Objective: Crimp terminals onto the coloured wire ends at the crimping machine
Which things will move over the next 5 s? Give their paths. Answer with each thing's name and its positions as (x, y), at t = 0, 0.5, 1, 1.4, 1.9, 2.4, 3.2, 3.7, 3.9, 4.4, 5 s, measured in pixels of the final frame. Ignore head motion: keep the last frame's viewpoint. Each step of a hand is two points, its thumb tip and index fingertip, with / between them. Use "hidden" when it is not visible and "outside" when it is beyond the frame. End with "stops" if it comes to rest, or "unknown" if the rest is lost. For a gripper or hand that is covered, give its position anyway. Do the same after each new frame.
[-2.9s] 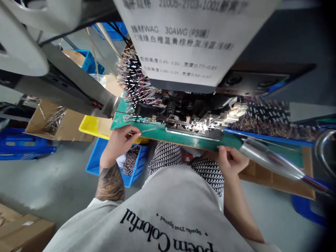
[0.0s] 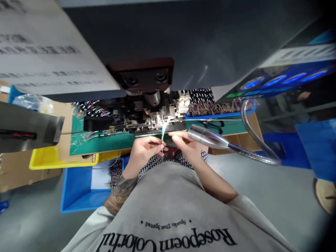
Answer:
multicoloured wire harness: (162, 142) (161, 140) (157, 133) (157, 133) (157, 133) (157, 132) (156, 131) (157, 133) (156, 132) stops
left hand: (164, 145)/(162, 145) (162, 143)/(163, 144) (161, 136)/(160, 135) stops
right hand: (174, 137)/(171, 137) (158, 132)/(158, 134) (159, 130)/(157, 133) (158, 126)/(161, 138) (159, 131)/(156, 132) (160, 125)/(159, 136) (160, 126)/(158, 133) (159, 127)/(160, 136) (159, 125)/(160, 136) (160, 129)/(159, 135) (157, 129)/(156, 132)

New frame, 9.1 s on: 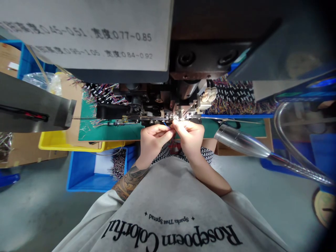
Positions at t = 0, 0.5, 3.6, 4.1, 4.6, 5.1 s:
multicoloured wire harness: hidden hidden (160, 139) (175, 147) (174, 134) (173, 133)
left hand: (174, 131)/(171, 131) (176, 132)/(174, 132) (157, 147)/(159, 148) (176, 151)/(178, 147) (177, 138)/(175, 137) (174, 136)/(170, 135)

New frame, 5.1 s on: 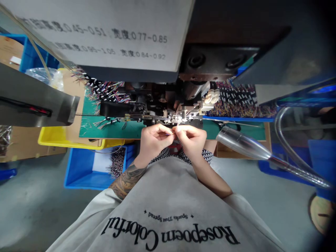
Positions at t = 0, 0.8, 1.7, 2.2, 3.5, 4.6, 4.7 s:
multicoloured wire harness: (174, 133) (174, 130) (173, 128) (171, 127) stops
right hand: (177, 128)/(173, 131) (177, 120)/(176, 134) (176, 120)/(173, 128) (174, 124)/(172, 131) (177, 120)/(180, 135) (175, 125)/(172, 129) (174, 126)/(171, 128)

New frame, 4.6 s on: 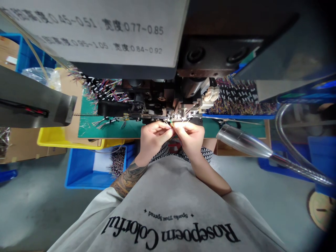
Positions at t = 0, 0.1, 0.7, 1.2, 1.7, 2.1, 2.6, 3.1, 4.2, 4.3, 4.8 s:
right hand: (175, 124)/(171, 128) (174, 125)/(171, 127) (176, 122)/(177, 133) (176, 121)/(178, 133) (176, 120)/(179, 133) (176, 120)/(179, 133) (176, 120)/(180, 134) (176, 120)/(180, 134) (174, 125)/(171, 129) (174, 125)/(172, 129) (176, 120)/(174, 130)

